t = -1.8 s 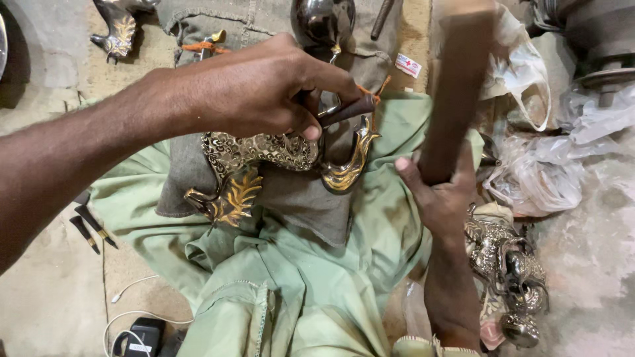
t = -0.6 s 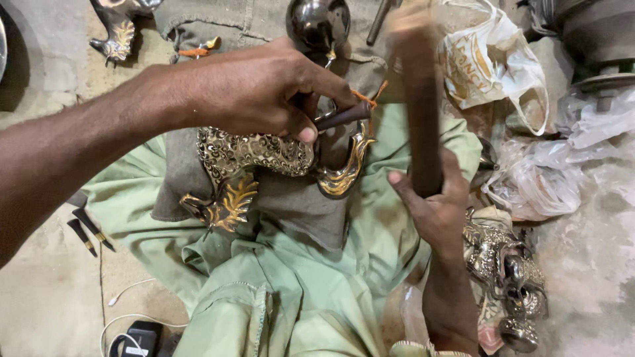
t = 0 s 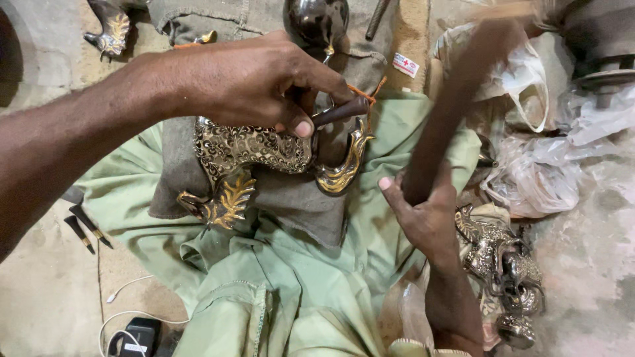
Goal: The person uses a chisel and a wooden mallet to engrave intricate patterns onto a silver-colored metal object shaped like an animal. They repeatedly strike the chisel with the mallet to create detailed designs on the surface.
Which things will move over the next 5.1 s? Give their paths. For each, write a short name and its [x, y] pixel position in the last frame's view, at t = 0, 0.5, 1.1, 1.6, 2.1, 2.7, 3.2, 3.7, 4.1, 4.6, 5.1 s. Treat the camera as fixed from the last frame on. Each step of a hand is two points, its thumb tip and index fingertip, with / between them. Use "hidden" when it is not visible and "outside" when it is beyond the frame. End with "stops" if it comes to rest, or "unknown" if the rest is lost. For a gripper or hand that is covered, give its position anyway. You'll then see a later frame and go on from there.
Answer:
dark metal chisel: [337, 113] [336, 105] [315, 73] [322, 86] [326, 83] [327, 84] [326, 89] [325, 92] stops
wooden mallet stick: [454, 104] [480, 96] [441, 105] [426, 67] [416, 72] [414, 84] [397, 104] [397, 102] [395, 100] [458, 78] [436, 85]
left hand: [308, 138]/[358, 99] [315, 135]/[350, 85] [306, 110]/[321, 57] [308, 116]/[326, 65] [311, 114]/[328, 63] [303, 115]/[328, 65] [305, 116]/[336, 73] [296, 118]/[338, 81] [295, 119]/[337, 78] [290, 118]/[336, 82] [295, 121]/[330, 82]
right hand: [386, 182]/[415, 168] [414, 176]/[439, 148] [410, 172]/[438, 151] [418, 149]/[428, 113] [418, 147]/[437, 115] [412, 155]/[431, 131] [406, 164]/[421, 139] [399, 156]/[412, 137] [401, 156]/[414, 132] [416, 149]/[435, 132] [402, 158]/[419, 134]

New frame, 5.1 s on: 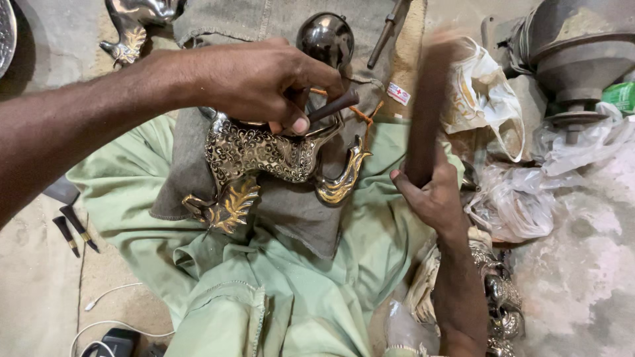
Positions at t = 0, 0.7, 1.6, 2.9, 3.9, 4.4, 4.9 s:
dark metal chisel: [330, 108] [328, 108] [326, 105] [281, 82] [281, 78] [281, 82] [280, 89]
wooden mallet stick: [429, 111] [393, 123] [395, 128] [404, 89] [444, 47] [368, 74] [378, 89]
left hand: [307, 131]/[339, 100] [301, 133]/[347, 100] [298, 133]/[340, 100] [269, 111]/[296, 71] [268, 106]/[286, 62] [265, 106]/[284, 66] [264, 117]/[289, 81]
right hand: [397, 175]/[412, 154] [395, 174]/[410, 158] [400, 177]/[412, 158] [413, 144]/[423, 115] [405, 105]/[433, 54] [420, 126]/[412, 86] [385, 144]/[405, 110]

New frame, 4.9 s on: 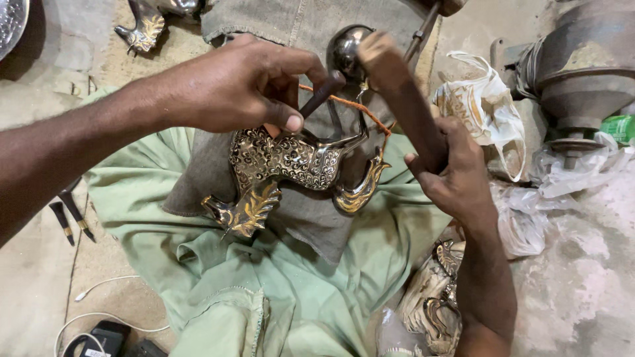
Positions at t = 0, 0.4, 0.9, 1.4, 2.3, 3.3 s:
wooden mallet stick: [406, 103] [432, 93] [429, 103] [428, 97] [474, 71] [457, 79]
right hand: [407, 157]/[431, 127] [402, 159]/[425, 134] [407, 165]/[438, 146] [402, 171]/[426, 135] [429, 140]/[460, 110] [408, 161]/[432, 138]

